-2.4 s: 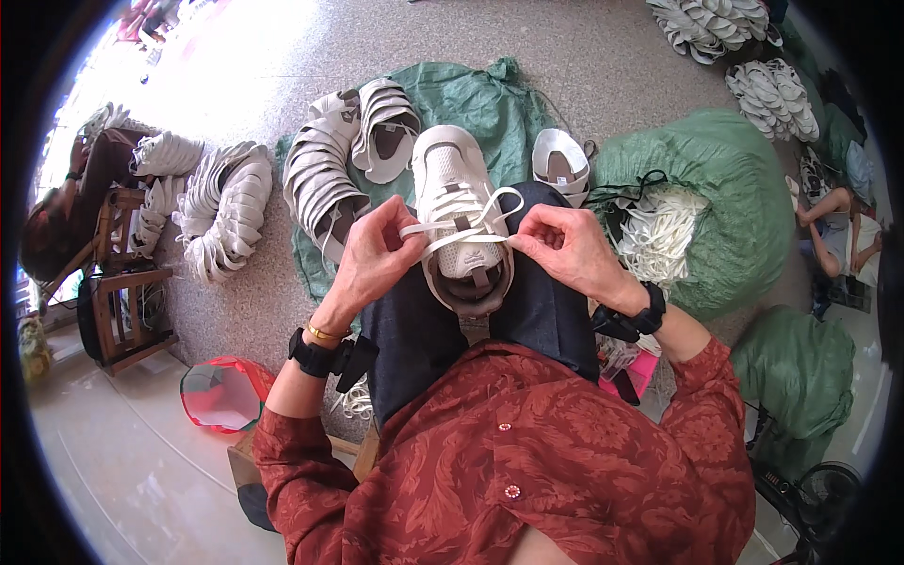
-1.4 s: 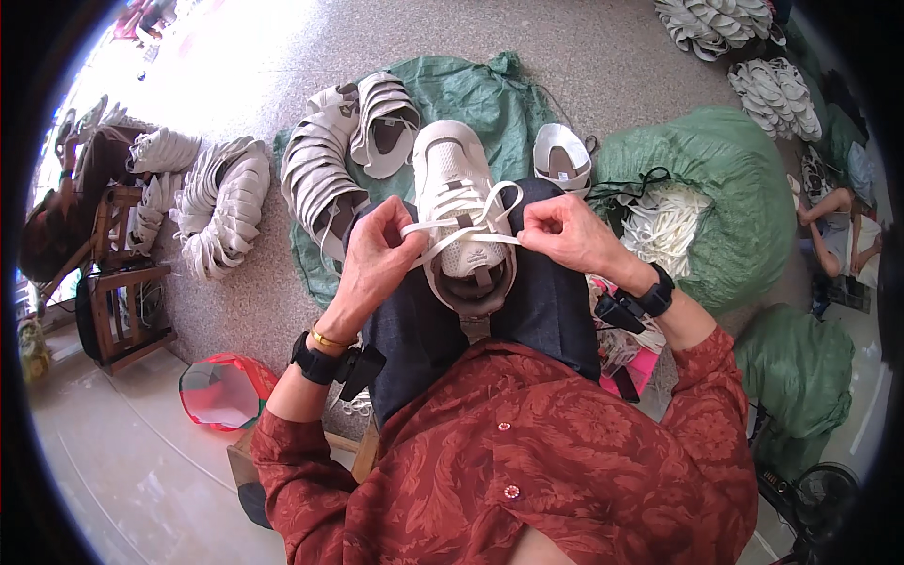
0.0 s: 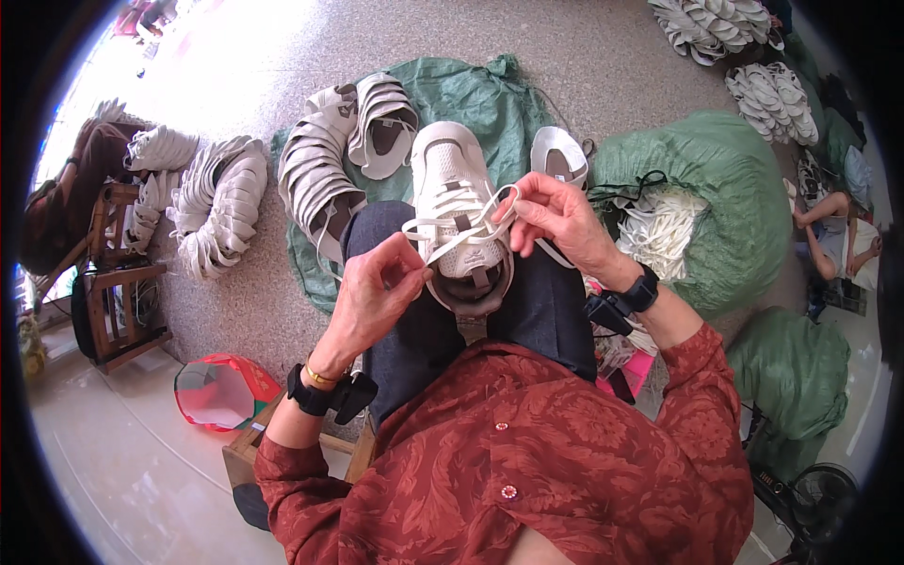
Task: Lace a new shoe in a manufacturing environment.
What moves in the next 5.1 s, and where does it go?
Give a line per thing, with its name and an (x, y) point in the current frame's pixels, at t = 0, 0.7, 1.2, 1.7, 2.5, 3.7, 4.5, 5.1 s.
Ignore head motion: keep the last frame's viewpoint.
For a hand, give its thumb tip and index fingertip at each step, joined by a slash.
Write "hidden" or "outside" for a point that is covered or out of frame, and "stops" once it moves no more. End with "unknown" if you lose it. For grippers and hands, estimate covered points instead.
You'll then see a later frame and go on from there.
left hand: (426, 274)/(413, 272) (408, 275)/(403, 274) (405, 273)/(403, 277) (410, 274)/(406, 275) (405, 273)/(401, 273) (350, 281)/(339, 281) (306, 302)/(300, 299) (411, 229)/(402, 238)
right hand: (518, 202)/(510, 206) (516, 207)/(514, 201) (493, 246)/(492, 231) (524, 246)/(530, 238) (514, 245)/(515, 215) (604, 221)/(598, 211) (622, 231)/(621, 229) (557, 202)/(538, 201)

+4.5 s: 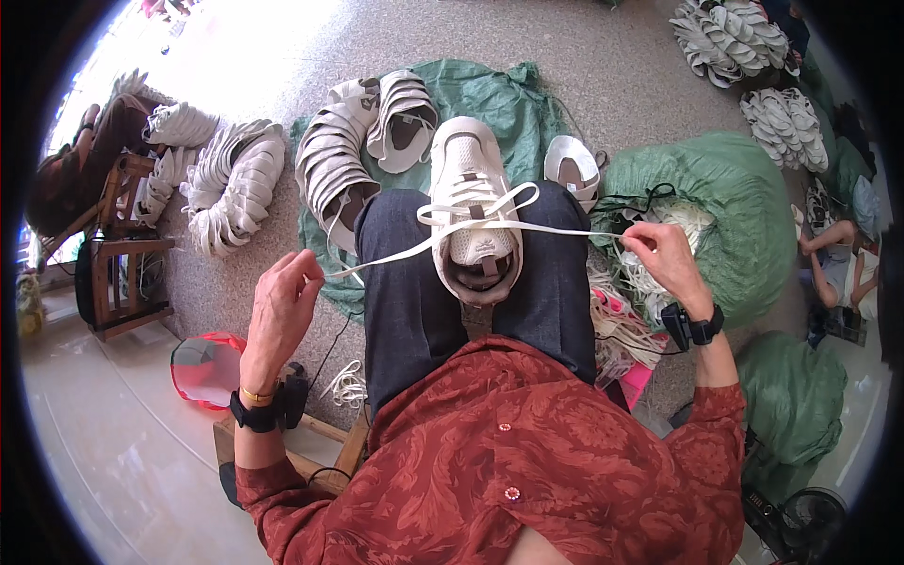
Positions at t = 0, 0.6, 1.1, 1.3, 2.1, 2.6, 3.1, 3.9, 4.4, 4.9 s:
white flat shoelace: (475, 219) (484, 199) (481, 199) (479, 198) stops
left hand: (316, 279)/(311, 275) (428, 213)/(418, 221) (436, 243)/(425, 244) (433, 242)/(421, 242) (429, 227)/(417, 227) (431, 237)/(425, 236) (433, 235)/(425, 232) (444, 249)/(434, 235) (446, 247)/(435, 235) (442, 248)/(424, 231)
right hand: (630, 237)/(629, 236) (569, 199)/(551, 198) (524, 219)/(522, 212) (521, 225)/(522, 217) (523, 226)/(523, 216) (526, 227)/(524, 218) (523, 228)/(519, 216) (525, 240)/(522, 228) (504, 258)/(502, 248) (464, 249)/(464, 234)

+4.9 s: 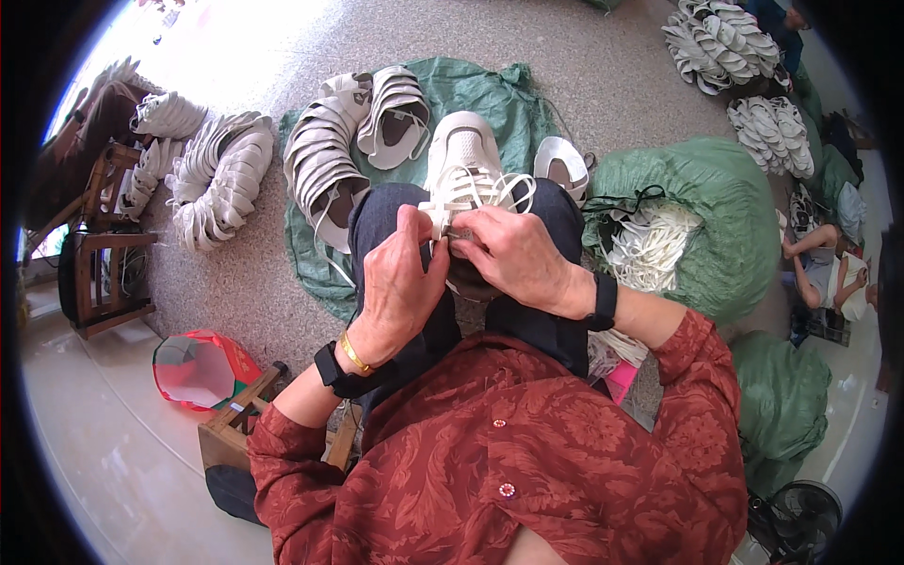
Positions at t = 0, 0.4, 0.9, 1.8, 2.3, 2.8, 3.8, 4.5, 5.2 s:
white laced shoe upper: (466, 192) (468, 195) (471, 196) (473, 199) (474, 202) (478, 207) (476, 201) (507, 140) (592, 120)
white flat shoelace: (473, 194) (471, 198) (476, 204) (477, 208) (476, 204) (457, 193) (435, 198) (447, 89) (554, 116)
white unlaced sneaker with red insole: hidden hidden hidden hidden hidden hidden hidden (505, 240) (480, 188)
left hand: (440, 242)/(423, 225) (442, 242)/(425, 226) (443, 242)/(429, 228) (437, 218)/(415, 213) (435, 239)/(413, 233) (462, 290)/(459, 267) (454, 294)/(448, 269) (470, 200)/(452, 147) (463, 175)/(457, 154)
right hand: (462, 244)/(463, 228) (483, 273)/(491, 268) (507, 292)/(525, 279) (526, 244)/(525, 227) (513, 239)/(524, 224) (525, 212)/(529, 213) (522, 241)/(522, 213) (543, 207)/(531, 152) (571, 147)/(580, 126)

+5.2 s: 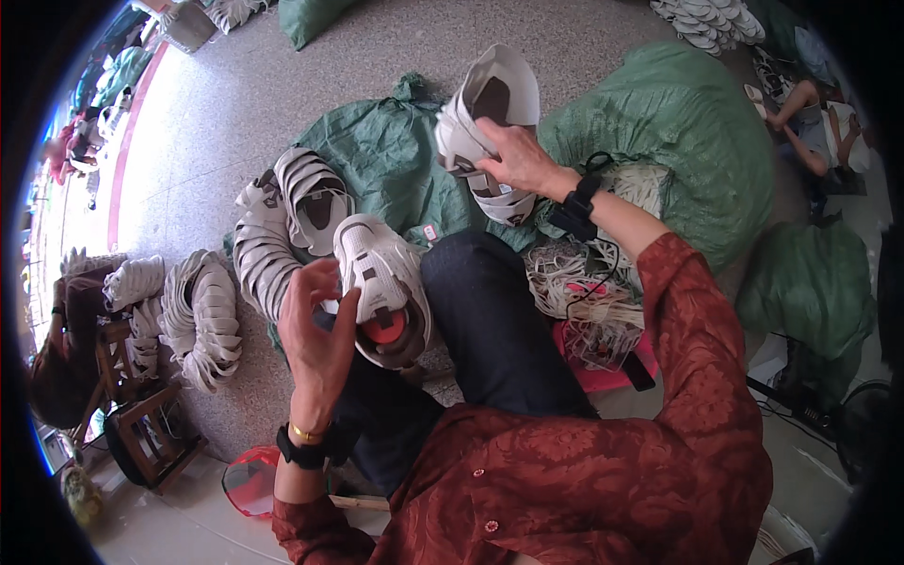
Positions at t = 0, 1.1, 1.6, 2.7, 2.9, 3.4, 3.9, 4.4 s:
white laced shoe upper: (487, 116) (492, 159) (485, 162) stops
left hand: (354, 293)/(334, 281) (352, 303)/(340, 302) (351, 299)/(342, 301) (358, 295)/(356, 292) (358, 292)/(354, 290) (382, 328)/(355, 319) (361, 336)/(352, 338) (357, 337)/(350, 339)
right hand: (480, 158)/(479, 129) (490, 189)/(487, 185) (484, 196)/(471, 176) (416, 305)/(402, 248) (416, 307)/(394, 242) (440, 319)/(395, 256) (418, 337)/(375, 308) (424, 333)/(366, 303)

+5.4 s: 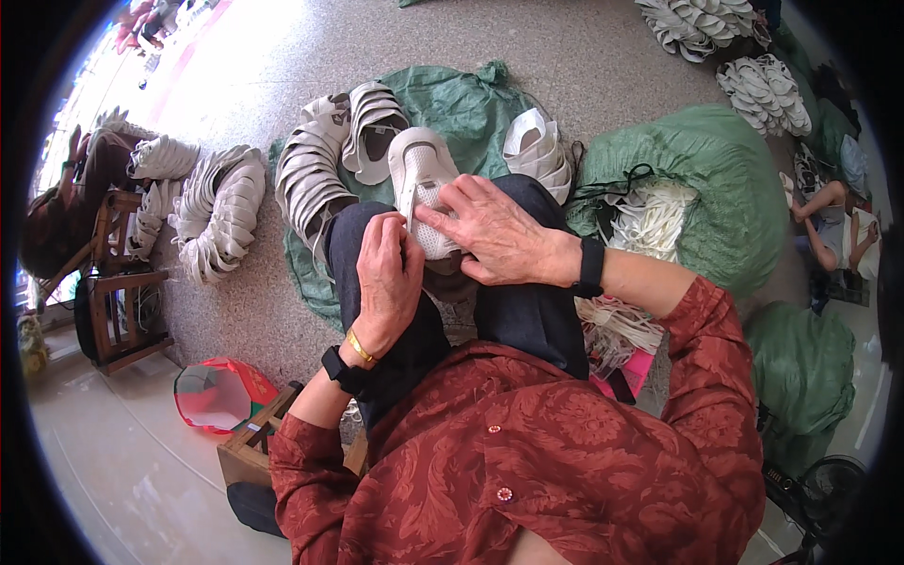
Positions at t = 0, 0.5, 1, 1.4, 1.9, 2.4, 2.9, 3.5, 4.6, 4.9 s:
white flat shoelace: hidden hidden hidden hidden hidden hidden (588, 286) (641, 247) (523, 236) (507, 226)
left hand: (407, 236)/(405, 222) (416, 240)/(412, 220) (410, 234)/(409, 211) (407, 232)/(404, 211) (398, 233)/(395, 216) (394, 233)/(390, 225) (398, 229)/(396, 206) (409, 223)/(407, 204) (412, 234)/(425, 262) (363, 215)/(379, 247)
right hand: (465, 250)/(422, 209) (483, 263)/(434, 238) (489, 262)/(471, 230) (579, 297)/(576, 283) (574, 311)/(578, 307) (574, 289)/(578, 293) (593, 290)/(593, 291) (645, 246)/(638, 248) (619, 232)/(615, 232) (632, 231)/(632, 231)

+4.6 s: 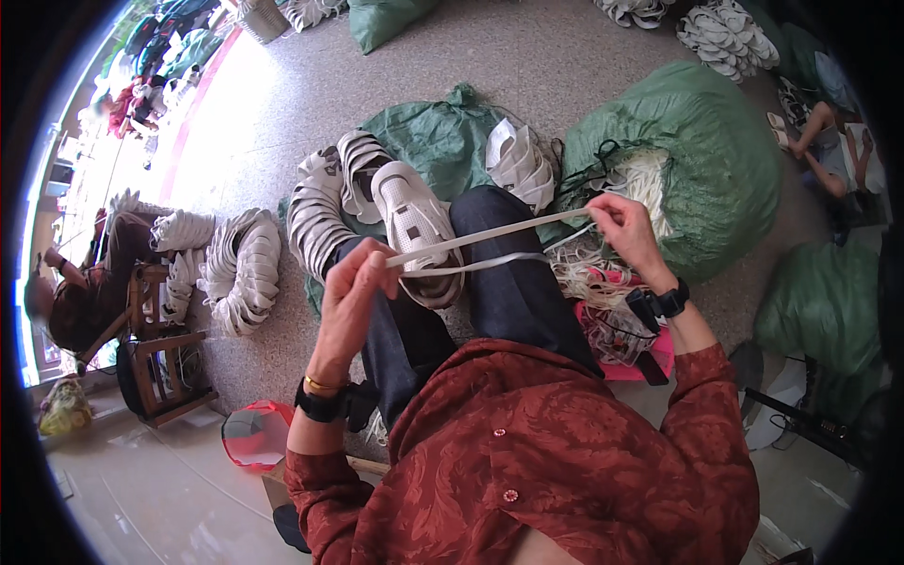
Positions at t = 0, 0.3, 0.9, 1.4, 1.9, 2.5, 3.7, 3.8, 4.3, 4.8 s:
white flat shoelace: (487, 234) (481, 230) (466, 242) (451, 243) (429, 238) (418, 210) (411, 211) (407, 213) (404, 214) (400, 215)
left hand: (376, 249)/(397, 271) (337, 243)/(359, 267) (368, 243)/(378, 270) (420, 244)/(418, 267) (423, 240)/(408, 244) (407, 218)/(388, 222) (407, 219)/(389, 223) (405, 220)/(389, 223) (399, 222)/(391, 217) (386, 221)/(378, 219)
right hand: (592, 210)/(589, 212) (617, 209)/(618, 209) (554, 198)/(553, 180) (478, 236)/(478, 238) (440, 235)/(438, 235) (428, 205)/(435, 203) (420, 204)/(423, 200) stops

